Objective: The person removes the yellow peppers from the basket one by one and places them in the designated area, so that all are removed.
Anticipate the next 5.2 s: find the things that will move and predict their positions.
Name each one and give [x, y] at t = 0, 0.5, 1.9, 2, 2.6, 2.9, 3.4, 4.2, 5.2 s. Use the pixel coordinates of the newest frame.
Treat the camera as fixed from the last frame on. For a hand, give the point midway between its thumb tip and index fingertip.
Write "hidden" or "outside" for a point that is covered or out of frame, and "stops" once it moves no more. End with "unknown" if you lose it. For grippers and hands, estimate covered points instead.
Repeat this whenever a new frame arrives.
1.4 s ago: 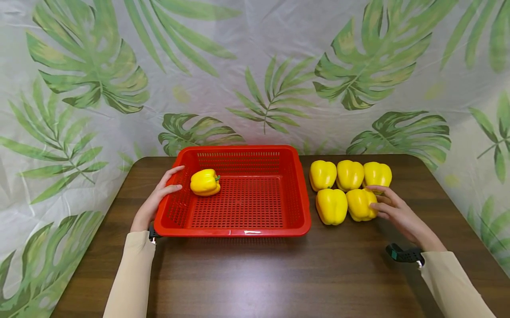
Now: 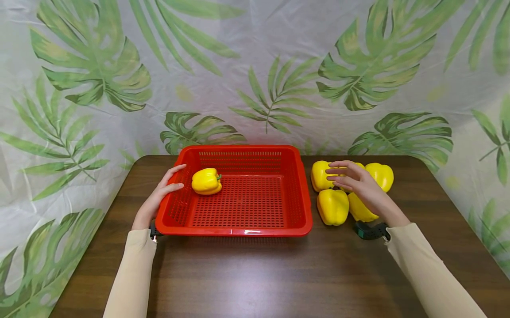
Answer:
right hand: [336, 171] [311, 163] [241, 172] [237, 174] [222, 180] [219, 182] [215, 183] stops

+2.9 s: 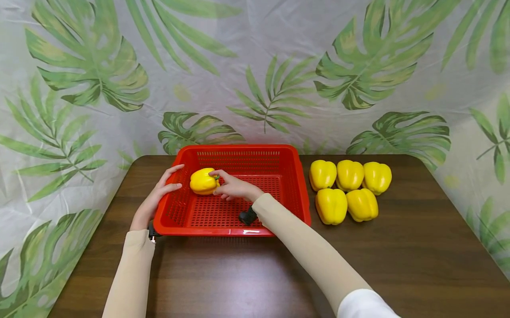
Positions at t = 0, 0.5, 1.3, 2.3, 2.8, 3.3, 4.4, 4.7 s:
yellow bell pepper: [204, 181] [204, 181] [204, 181] [203, 181] [204, 181] [216, 183] [227, 181] [229, 179]
right hand: [217, 182] [214, 183] [211, 183] [210, 182] [210, 182] [224, 181] [231, 174] [233, 172]

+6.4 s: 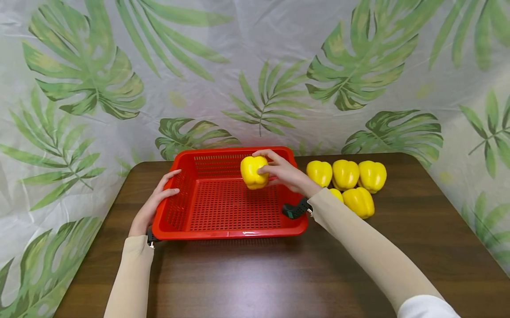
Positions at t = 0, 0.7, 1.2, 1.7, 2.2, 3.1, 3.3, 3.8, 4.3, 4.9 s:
yellow bell pepper: [254, 171] [269, 171] [283, 168] [299, 168] [313, 170] [349, 175] [356, 176] [377, 179] [388, 186] [388, 198]
right hand: [261, 163] [276, 162] [292, 159] [307, 158] [321, 160] [356, 164] [364, 165] [387, 168] [398, 176] [396, 188]

